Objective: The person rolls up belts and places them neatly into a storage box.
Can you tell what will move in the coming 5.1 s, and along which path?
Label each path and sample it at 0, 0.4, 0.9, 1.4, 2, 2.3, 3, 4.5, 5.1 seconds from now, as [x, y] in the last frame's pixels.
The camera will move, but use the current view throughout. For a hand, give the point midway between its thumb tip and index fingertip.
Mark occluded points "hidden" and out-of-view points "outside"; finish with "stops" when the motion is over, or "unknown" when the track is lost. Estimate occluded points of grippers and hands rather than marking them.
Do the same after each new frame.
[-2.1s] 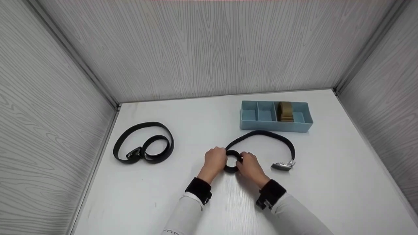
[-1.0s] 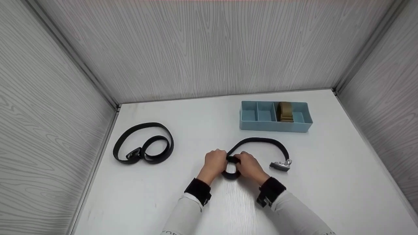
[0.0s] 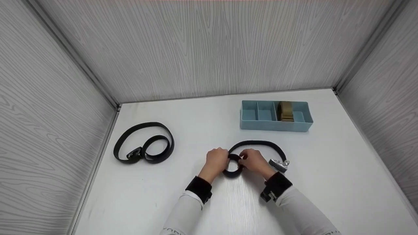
right hand: [236, 156] [239, 157] [236, 154] [253, 156] [264, 151] [244, 155] [234, 154] [237, 157] [240, 156]

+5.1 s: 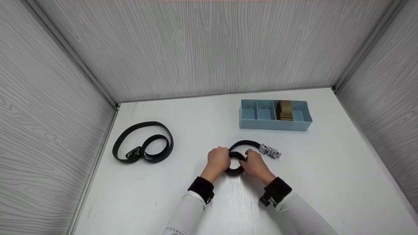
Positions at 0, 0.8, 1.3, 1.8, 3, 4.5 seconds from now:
left hand: [223, 154] [224, 154] [225, 154] [224, 155] [225, 156] [237, 148]

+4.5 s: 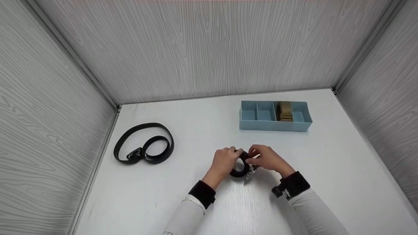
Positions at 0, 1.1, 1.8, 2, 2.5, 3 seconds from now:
black belt with silver buckle: [242, 161] [244, 161] [252, 153] [255, 148] [256, 144] [255, 143]
left hand: [237, 149] [241, 148] [238, 137] [239, 132] [240, 127] [241, 127]
right hand: [245, 156] [242, 155] [255, 147] [257, 142] [257, 138] [257, 137]

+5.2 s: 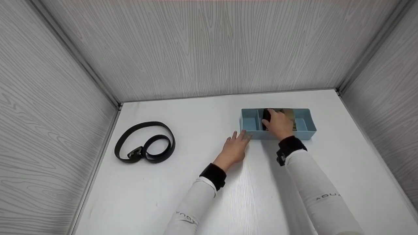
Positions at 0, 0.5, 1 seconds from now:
left hand: [243, 139] [236, 137] [179, 141]
right hand: [263, 112] [263, 114] [273, 134]

